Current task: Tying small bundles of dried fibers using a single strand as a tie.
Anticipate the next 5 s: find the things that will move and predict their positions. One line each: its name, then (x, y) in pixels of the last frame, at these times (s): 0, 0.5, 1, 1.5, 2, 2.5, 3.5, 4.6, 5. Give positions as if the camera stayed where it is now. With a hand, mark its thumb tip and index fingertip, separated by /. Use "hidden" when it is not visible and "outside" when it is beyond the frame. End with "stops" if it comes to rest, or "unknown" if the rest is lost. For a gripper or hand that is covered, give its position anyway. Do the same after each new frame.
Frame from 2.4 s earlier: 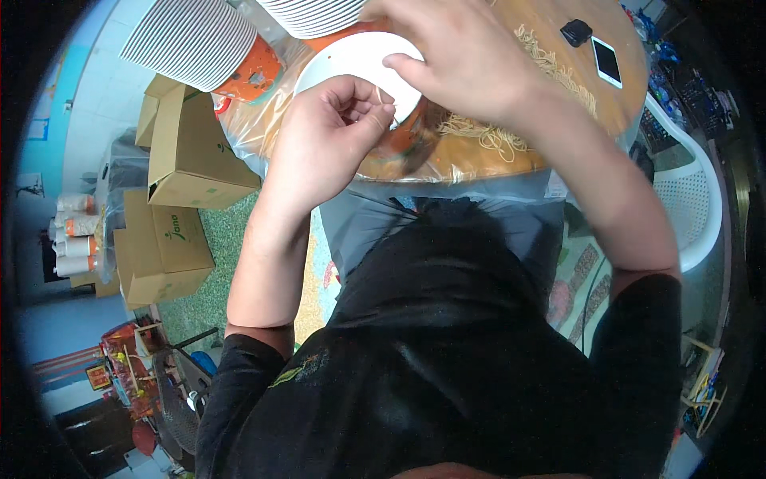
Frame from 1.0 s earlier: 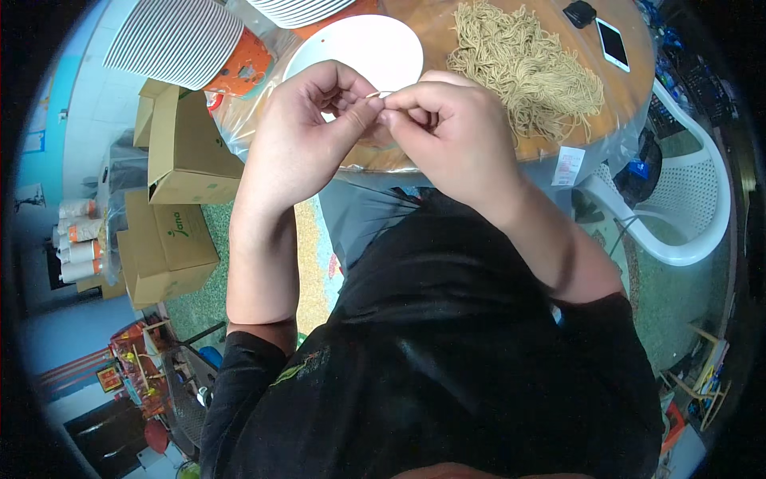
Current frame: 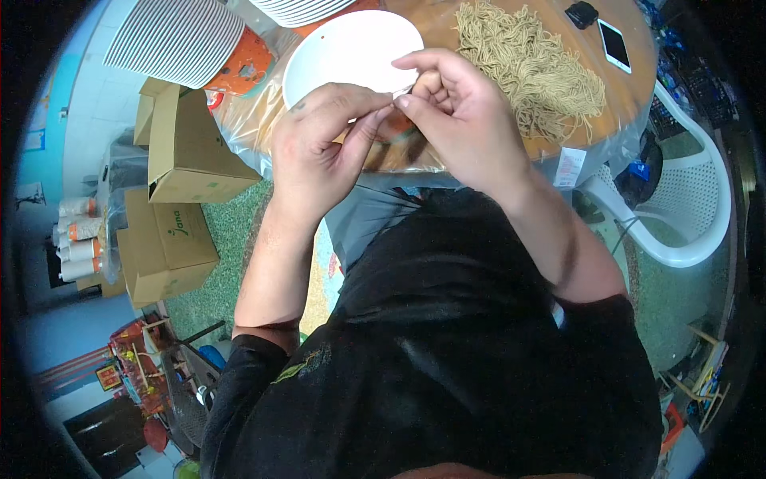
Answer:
single strand of tan twine: (401, 93) (399, 93) (393, 86) (391, 66) (393, 102) (383, 94) (394, 88) (392, 84) (376, 90)
left hand: (382, 111)/(390, 99) (378, 121)/(379, 111) (378, 140)/(380, 133) (398, 85)/(382, 74) (391, 84)/(386, 72) (372, 68)/(374, 54) (389, 87)/(392, 86) (375, 79)/(376, 66) (378, 86)/(377, 64)
right hand: (401, 99)/(393, 93) (406, 83)/(400, 81) (407, 61)/(405, 59) (422, 72)/(411, 60) (399, 124)/(395, 120) (396, 106)/(395, 103) (397, 84)/(390, 91) (398, 91)/(410, 86) (397, 90)/(409, 84)

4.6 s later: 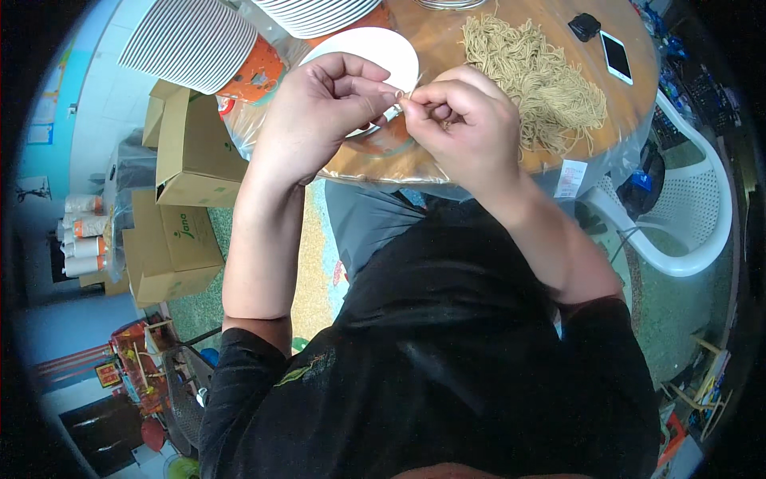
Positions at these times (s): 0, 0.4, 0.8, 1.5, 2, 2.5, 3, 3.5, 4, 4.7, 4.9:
orange paper bucket with white inside: (357, 79) (358, 80) (355, 81) (359, 82) (362, 82) (370, 80) (373, 80) (372, 76) (372, 76) (365, 82) (358, 85)
single strand of tan twine: (401, 97) (385, 103) (401, 100) (402, 107) (407, 95) (412, 95) (416, 93) (425, 129) (436, 125) (413, 139) (406, 143)
left hand: (385, 93)/(386, 80) (387, 99)/(386, 77) (386, 94)/(388, 72) (386, 102)/(393, 80) (390, 91)/(397, 73) (400, 95)/(409, 86) (402, 92)/(405, 91) (406, 95)/(401, 104) (396, 115)/(403, 86) (393, 136)/(393, 127) (376, 139)/(375, 133)
right hand: (407, 104)/(418, 99) (405, 104)/(417, 98) (411, 102)/(422, 99) (401, 123)/(413, 115) (411, 103)/(420, 101) (416, 98)/(429, 97) (419, 99)/(432, 97) (453, 147)/(468, 142) (475, 130)/(479, 125) (441, 144)/(444, 117) (433, 156)/(443, 149)

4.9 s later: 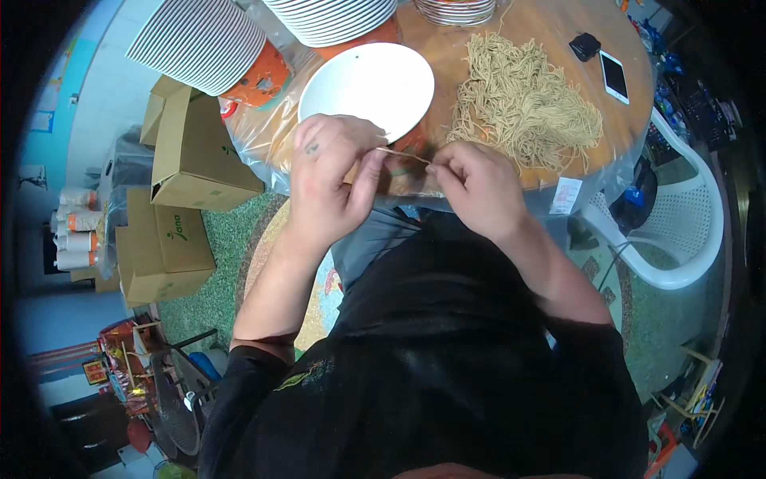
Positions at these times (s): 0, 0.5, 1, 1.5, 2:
orange paper bucket with white inside: (366, 97) (352, 103) (339, 112) (334, 100) (334, 89)
single strand of tan twine: (408, 156) (405, 155) (395, 119) (400, 88) (399, 90)
left hand: (380, 152)/(381, 145) (339, 157)/(335, 156) (282, 146)/(272, 131) (347, 162)/(339, 148) (393, 170)/(377, 133)
right hand: (433, 169)/(443, 163) (468, 168)/(472, 166) (508, 119)/(508, 124) (524, 81)/(499, 101) (478, 93)/(456, 112)

